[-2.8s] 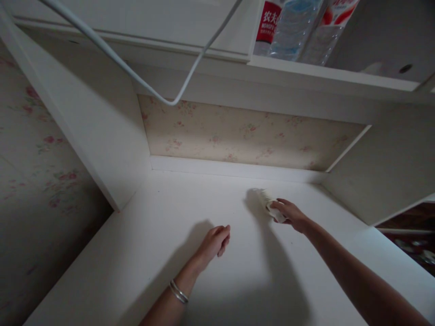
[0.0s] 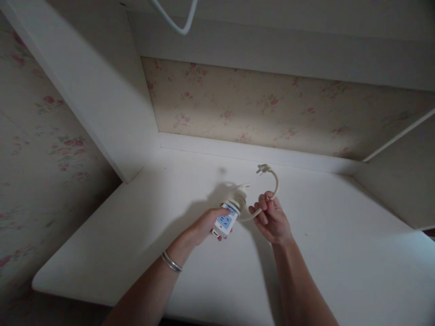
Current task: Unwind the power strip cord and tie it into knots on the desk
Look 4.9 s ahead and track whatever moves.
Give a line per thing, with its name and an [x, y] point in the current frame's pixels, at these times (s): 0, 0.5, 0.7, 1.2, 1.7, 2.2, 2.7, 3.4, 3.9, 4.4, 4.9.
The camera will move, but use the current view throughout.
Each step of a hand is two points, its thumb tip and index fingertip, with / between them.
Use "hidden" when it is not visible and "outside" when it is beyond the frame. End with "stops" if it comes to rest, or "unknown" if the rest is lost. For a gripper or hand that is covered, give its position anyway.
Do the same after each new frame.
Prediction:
white power strip with blue sockets and cord: [229, 214] [227, 206] [231, 211] [234, 219] [228, 211] [222, 202] [228, 211] [223, 202] [229, 214] [218, 198] [232, 219]
left hand: [229, 211]/[234, 221] [222, 206]/[233, 216] [223, 211]/[234, 224] [225, 221]/[234, 234] [223, 210]/[231, 219] [218, 201]/[229, 208] [220, 212]/[232, 222] [217, 203]/[230, 211] [219, 218]/[233, 228] [213, 199]/[226, 205] [220, 224]/[232, 234]
right hand: [268, 201]/[261, 196] [257, 191]/[258, 192] [245, 195]/[246, 203] [266, 189]/[261, 190] [282, 190]/[277, 190] [244, 196]/[241, 209] [271, 189]/[267, 187] [246, 195]/[240, 194] [256, 191]/[249, 195] [239, 202]/[237, 196] [246, 197]/[245, 195]

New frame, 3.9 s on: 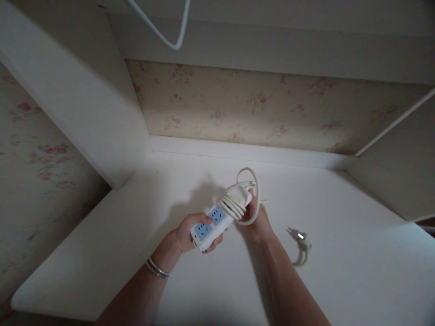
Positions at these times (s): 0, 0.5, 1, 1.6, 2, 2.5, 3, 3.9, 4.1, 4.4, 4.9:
white power strip with blue sockets and cord: [220, 216] [209, 201] [224, 222] [214, 206] [215, 206] [226, 228] [213, 207] [218, 214] [210, 205] [211, 207] [227, 230]
left hand: [210, 221]/[224, 231] [203, 202]/[217, 208] [211, 227]/[224, 238] [210, 205]/[221, 212] [211, 206]/[221, 212] [216, 233]/[225, 240] [205, 209]/[221, 216] [213, 216]/[223, 223] [207, 208]/[219, 213] [206, 210]/[219, 216] [216, 238]/[224, 240]
right hand: [247, 192]/[240, 196] [231, 204]/[229, 198] [238, 198]/[237, 196] [251, 192]/[252, 201] [235, 205]/[234, 218] [265, 189]/[259, 193] [251, 191]/[241, 191] [271, 190]/[269, 190] [260, 190]/[253, 186] [247, 196]/[231, 199] [267, 190]/[260, 185]

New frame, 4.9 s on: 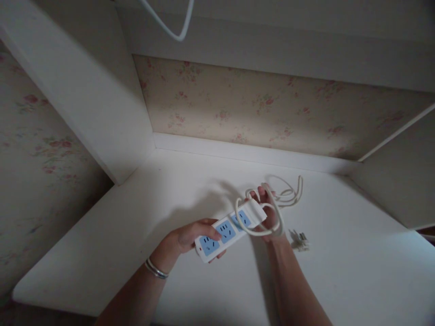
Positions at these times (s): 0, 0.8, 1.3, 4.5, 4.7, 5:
white power strip with blue sockets and cord: [229, 231] [216, 211] [217, 222] [133, 186] [131, 186] [128, 185]
left hand: [218, 239]/[226, 241] [209, 215]/[223, 223] [207, 229]/[216, 233] [287, 221]/[289, 225] [240, 207]/[241, 208] [209, 213]/[211, 214]
right hand: [271, 192]/[264, 187] [236, 206]/[233, 220] [280, 191]/[272, 195] outside [397, 160]/[385, 173] [298, 159]/[292, 160]

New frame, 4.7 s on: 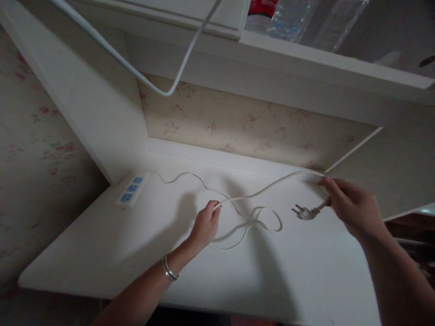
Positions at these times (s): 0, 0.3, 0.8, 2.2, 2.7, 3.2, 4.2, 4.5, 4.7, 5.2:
white power strip with blue sockets and cord: [133, 189] [129, 188] [128, 188] [132, 188] [129, 191] [132, 197] [134, 200] [134, 198] [135, 198] [136, 195]
left hand: [221, 208]/[223, 209] [196, 213]/[198, 214] [169, 218]/[170, 220] [174, 187]/[172, 183] [174, 192]/[176, 188] [178, 196]/[177, 196] [184, 211]/[181, 216] [185, 213]/[182, 219] [185, 211]/[181, 218] [176, 201]/[175, 213]
right hand: [323, 179]/[320, 186] [265, 173]/[263, 172] [184, 160]/[181, 151] [235, 223]/[237, 223] unknown

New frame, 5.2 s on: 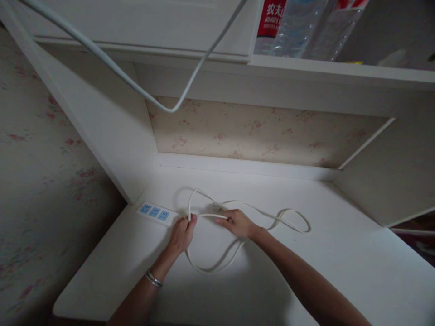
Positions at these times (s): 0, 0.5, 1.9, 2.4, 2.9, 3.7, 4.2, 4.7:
white power strip with blue sockets and cord: [156, 213] [155, 214] [136, 216] [135, 213] [143, 213] [141, 214] [135, 214] [135, 214]
left hand: [194, 215]/[195, 227] [205, 220]/[196, 233] [204, 186]/[204, 190] [171, 181]/[172, 184] [197, 197]/[204, 188] [241, 203]/[240, 214] [202, 185]/[201, 194] [230, 199]/[233, 203]
right hand: [218, 219]/[222, 226] [267, 193]/[271, 201] [380, 201]/[382, 210] unknown

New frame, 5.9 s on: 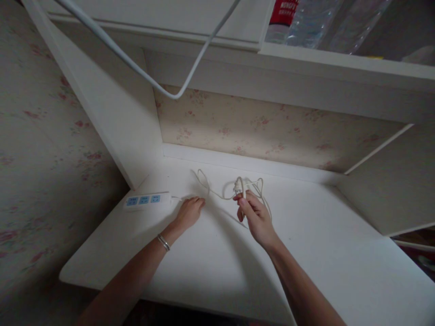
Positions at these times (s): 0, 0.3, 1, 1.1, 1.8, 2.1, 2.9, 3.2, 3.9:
white power strip with blue sockets and cord: [146, 200] [152, 203] [151, 204] [151, 205] [152, 205] [153, 205] [152, 203] [134, 209] [133, 215]
right hand: [242, 200]/[234, 204] [204, 203]/[194, 199] [194, 213]/[193, 214] [194, 217]/[193, 219] [209, 205]/[207, 213] [202, 211]/[196, 205] [223, 205]/[230, 208] [320, 201]/[322, 210] [293, 206]/[283, 204]

